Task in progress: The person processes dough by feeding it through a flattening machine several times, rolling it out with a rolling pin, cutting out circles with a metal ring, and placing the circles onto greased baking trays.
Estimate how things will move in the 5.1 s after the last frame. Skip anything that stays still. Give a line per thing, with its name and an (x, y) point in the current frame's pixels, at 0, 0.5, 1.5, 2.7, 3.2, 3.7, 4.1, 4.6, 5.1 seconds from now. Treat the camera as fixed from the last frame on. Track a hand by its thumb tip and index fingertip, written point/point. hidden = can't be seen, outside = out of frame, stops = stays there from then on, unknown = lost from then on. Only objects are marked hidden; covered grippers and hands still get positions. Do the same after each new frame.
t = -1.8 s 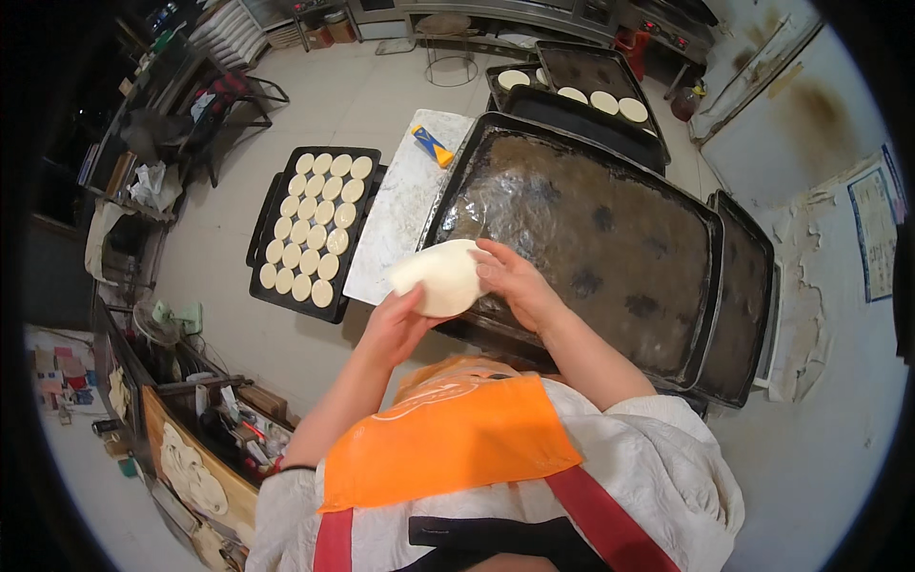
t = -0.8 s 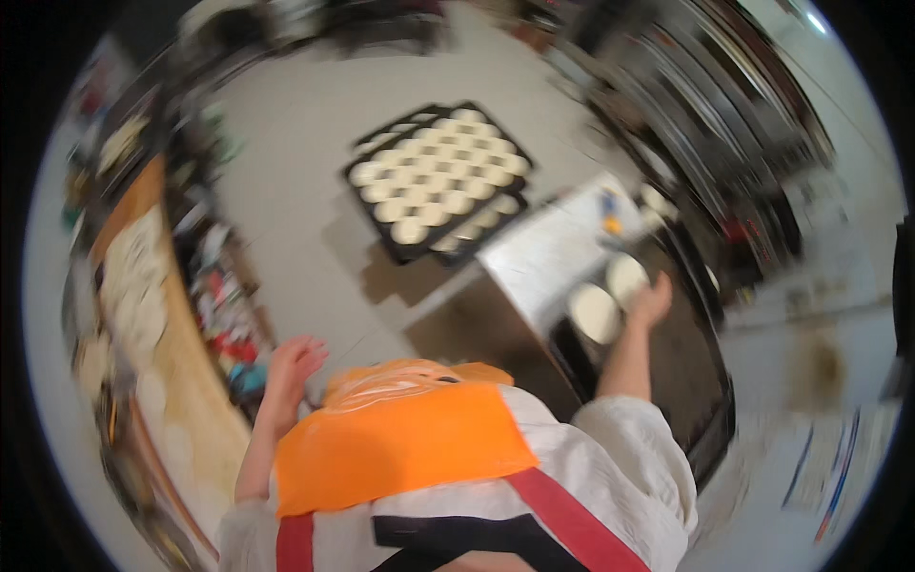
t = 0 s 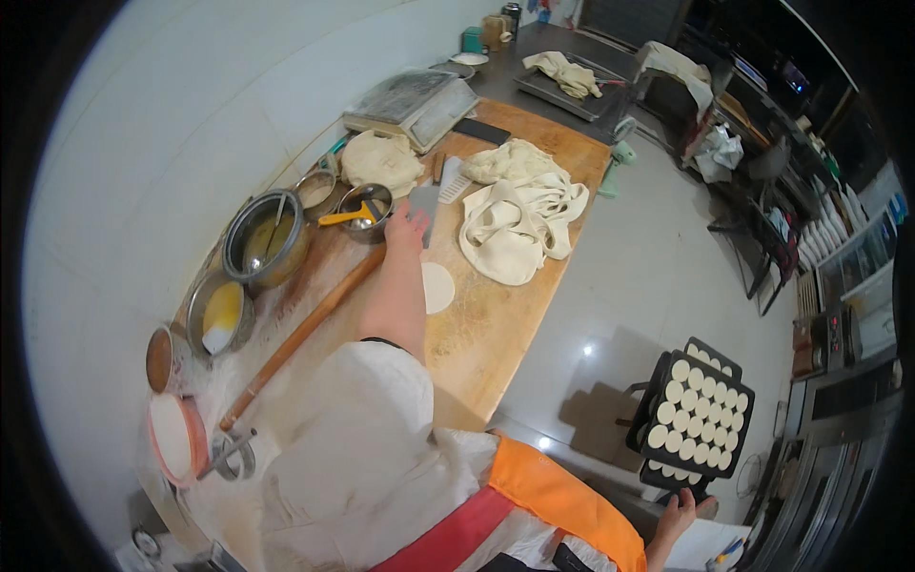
small steel pot with handle: (366, 212) (571, 330) outside (676, 508) (634, 509) (392, 274) (363, 219) (363, 219) hidden
yellow-handled oil brush: (352, 216) (569, 311) outside outside (655, 533) (378, 253) (331, 218) (331, 218) hidden
round dough disc: (430, 284) (430, 284) (430, 284) (430, 284) (430, 284) (430, 284) (430, 284) (476, 304) (603, 531)
round dough disc: (435, 287) (435, 287) (435, 287) (435, 287) (435, 287) (435, 287) (435, 287) (435, 287) (363, 301)
left hand: (404, 206)/(405, 206) (525, 357)/(525, 365) outside (659, 524)/(641, 530) (595, 507)/(581, 511) (383, 295)/(392, 310) (386, 279)/(358, 273) (464, 307)/(454, 285) (374, 304)/(364, 289)
right hand: (675, 500)/(683, 492) (615, 466)/(627, 448) outside outside (671, 522)/(670, 516) (617, 490)/(620, 482) (599, 501)/(601, 493) (564, 464)/(571, 446) (605, 536)/(606, 526)

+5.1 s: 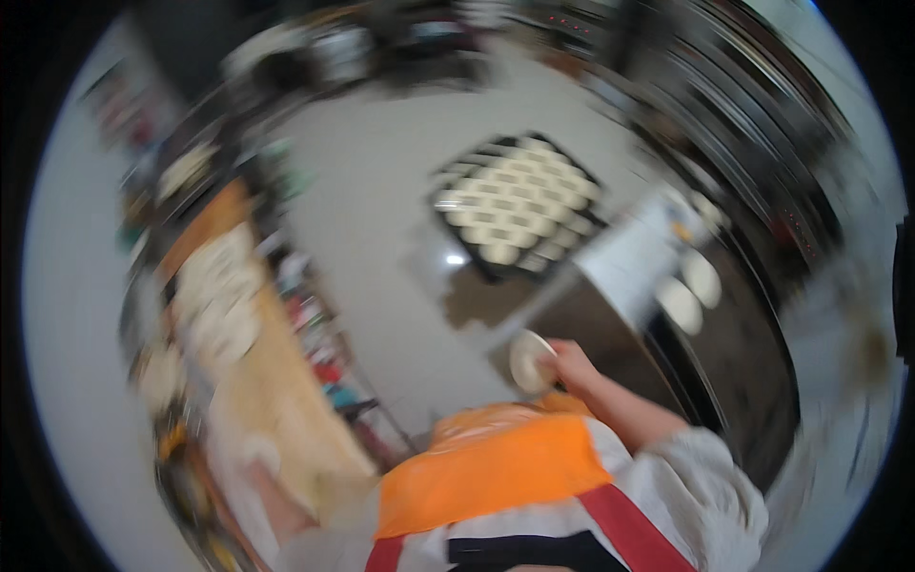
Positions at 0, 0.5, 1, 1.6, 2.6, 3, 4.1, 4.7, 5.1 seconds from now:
round dough disc: (530, 362) (714, 260) (720, 252) stops
round dough disc: (259, 455) (362, 328) (732, 277) (745, 291) stops
round dough disc: hidden hidden hidden (378, 545) (612, 364) (721, 314) stops
round dough disc: hidden hidden hidden hidden (327, 521) (490, 411) (709, 344) stops
round dough disc: hidden hidden hidden hidden hidden hidden outside (498, 526) (687, 388)
left hand: (260, 449)/(249, 450) (343, 327)/(347, 316) (640, 268)/(630, 264) (370, 551)/(357, 551) (322, 520)/(310, 521) (474, 404)/(470, 393) outside outside outside/(328, 570)
right hand: (539, 362)/(531, 355) (719, 263)/(725, 256) (728, 281)/(733, 269) (643, 300)/(643, 287) (621, 360)/(623, 346) (723, 318)/(734, 302) (608, 391)/(598, 374) (497, 525)/(488, 513) (697, 387)/(695, 357)

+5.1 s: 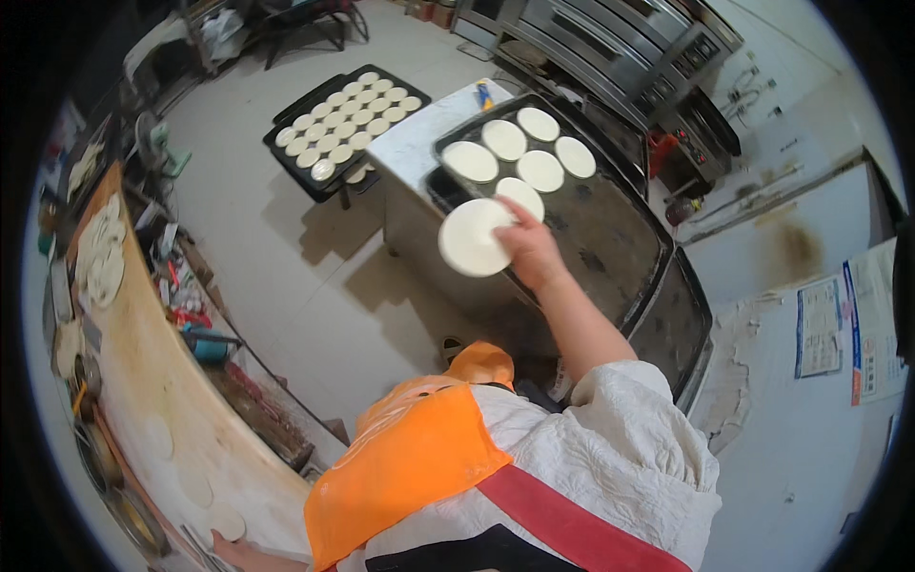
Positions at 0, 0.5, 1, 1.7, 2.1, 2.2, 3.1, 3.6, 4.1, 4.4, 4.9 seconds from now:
round dough disc: (478, 237) (561, 244) stops
round dough disc: (227, 523) (521, 236) (576, 212) stops
round dough disc: hidden hidden hidden (292, 527) (365, 354) (429, 297) (609, 190) stops
round dough disc: hidden hidden hidden hidden (277, 568) (295, 558) (632, 230) (640, 225) stops
round dough disc: (196, 485) (196, 485) (196, 485) (196, 485) (196, 485) (196, 485) (196, 485) (196, 485) (204, 483) (188, 476) (335, 280)
left hand: (211, 527)/(214, 521) (459, 231)/(453, 214) (280, 493)/(270, 509) (291, 535)/(280, 533) (285, 570)/(277, 571) (278, 568)/(271, 571) (479, 218)/(473, 218) (269, 353)/(266, 352) (207, 494)/(203, 514) (189, 460)/(187, 466) (171, 446)/(159, 447)
right hand: (493, 236)/(488, 207) (550, 239)/(548, 217) (525, 224)/(537, 206) (307, 479)/(281, 468) (374, 344)/(368, 341) (434, 286)/(426, 276) (634, 242)/(643, 231) (572, 194)/(581, 186) (287, 284)/(274, 266) (228, 364)/(214, 343) (354, 290)/(354, 283)

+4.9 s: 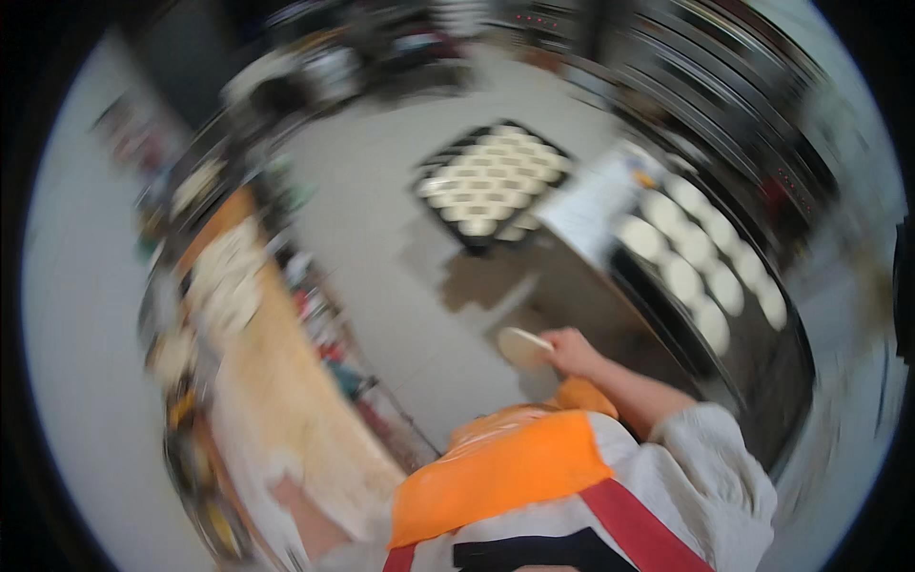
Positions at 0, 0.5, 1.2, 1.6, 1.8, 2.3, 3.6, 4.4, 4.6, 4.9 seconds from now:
small steel pot with handle: hidden hidden hidden hidden hidden hidden hidden (195, 400) (194, 415) (240, 384)
yellow-handled oil brush: (188, 412) (188, 412) (188, 412) (188, 412) (188, 412) (188, 412) (188, 412) (188, 412) (187, 426) (229, 397)
black baking tray: (718, 293) (718, 293) (716, 279) (624, 202) stops
black baking tray: (799, 379) (799, 379) (799, 379) (799, 379) (795, 398) (783, 406) (682, 263) (695, 253) (699, 250) (703, 246)
round dough disc: (525, 347) (753, 329) (765, 316) stops
round dough disc: (283, 468) (489, 294) (743, 349) stops
left hand: (295, 467)/(278, 466) (465, 299)/(457, 289) (662, 308)/(650, 328) (610, 283)/(599, 306) (612, 290)/(608, 308) (654, 331)/(645, 337) (577, 285)/(561, 269) (222, 403)/(224, 406) (223, 411)/(227, 408) (278, 393)/(284, 394)
right hand: (542, 357)/(540, 350) (756, 339)/(767, 329) (750, 376)/(754, 368) (752, 388)/(751, 391) (745, 416)/(747, 423) (728, 454)/(720, 460) (672, 352)/(663, 341) (403, 249)/(405, 252) (326, 236)/(330, 240) (293, 279)/(297, 283)

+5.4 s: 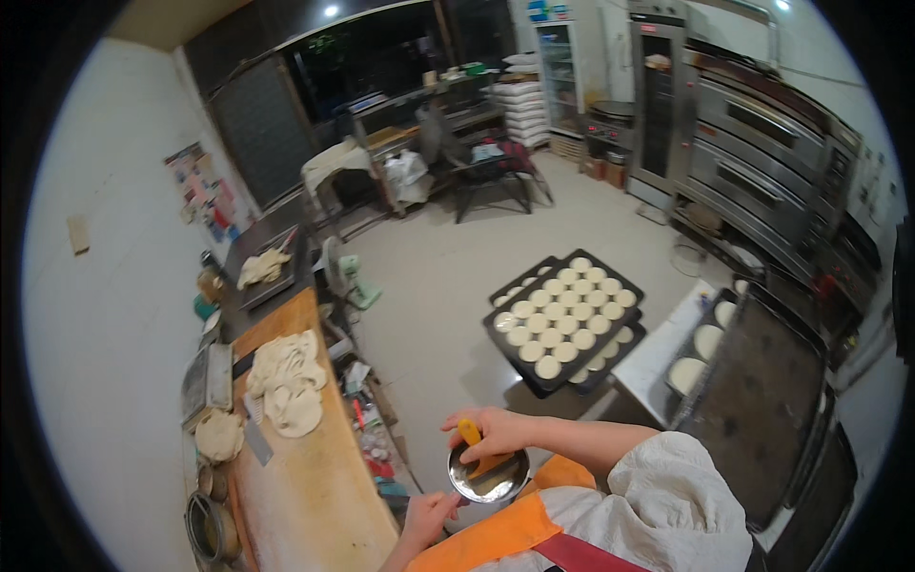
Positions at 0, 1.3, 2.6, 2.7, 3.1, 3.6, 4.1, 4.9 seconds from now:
small steel pot with handle: (488, 468) (637, 425) (370, 433) (354, 434) (269, 510) (240, 497) stops
yellow-handled oil brush: (479, 450) (742, 455) (386, 432) (371, 433) (269, 501) (239, 493) stops
steel cleaver: (256, 436) (256, 436) (256, 436) (256, 436) (256, 436) (263, 454) (261, 370) (265, 387)
pile of dough scraps: (289, 386) (289, 386) (289, 386) (289, 386) (289, 386) (289, 386) (289, 386) (301, 400)
left hand: (452, 497)/(452, 511) (614, 464)/(611, 490) (373, 461)/(389, 469) (359, 463)/(376, 470) (286, 517)/(294, 522) (258, 422)/(247, 425) (293, 343)/(293, 345) (287, 372)/(271, 385)
right hand: (464, 455)/(454, 438) (740, 452)/(739, 449) (484, 397)/(477, 389) (479, 392)/(473, 384) (406, 380)/(403, 379) (359, 340)/(360, 341) (284, 328)/(261, 328) (274, 372)/(275, 370)

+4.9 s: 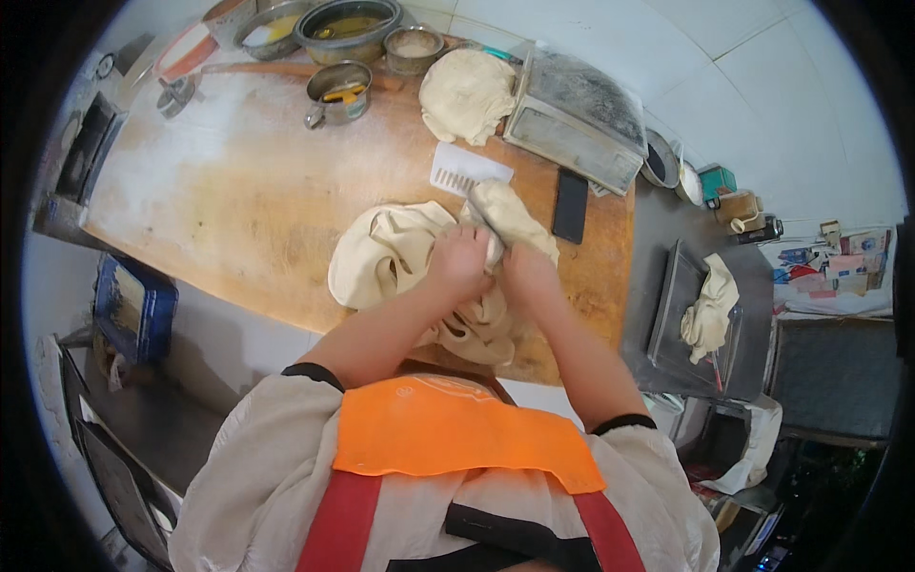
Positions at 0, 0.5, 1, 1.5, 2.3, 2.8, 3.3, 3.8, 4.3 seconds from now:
steel cleaver: (486, 222) (509, 251) (510, 235) (529, 215) (502, 199) (588, 257) (565, 286) (565, 286) (582, 279)
pile of dough scraps: (417, 272) (426, 279) (386, 285) (393, 289) (394, 281) (373, 285) (377, 272) (259, 204) (262, 196)
left hand: (485, 275)/(481, 233) (472, 277)/(469, 256) (347, 276)/(333, 257) (442, 218)/(426, 162) (394, 296)/(384, 268) (430, 303)/(420, 288) (267, 369)/(259, 349) (275, 277)/(255, 234) (264, 245)/(257, 234)
right hand: (510, 249)/(519, 252) (533, 286)/(543, 288) (525, 273)/(531, 268) (518, 251)/(515, 261) (493, 240)/(491, 250) (578, 302)/(588, 296) (379, 333)/(431, 275) (361, 272)/(381, 243) (565, 319)/(576, 308)

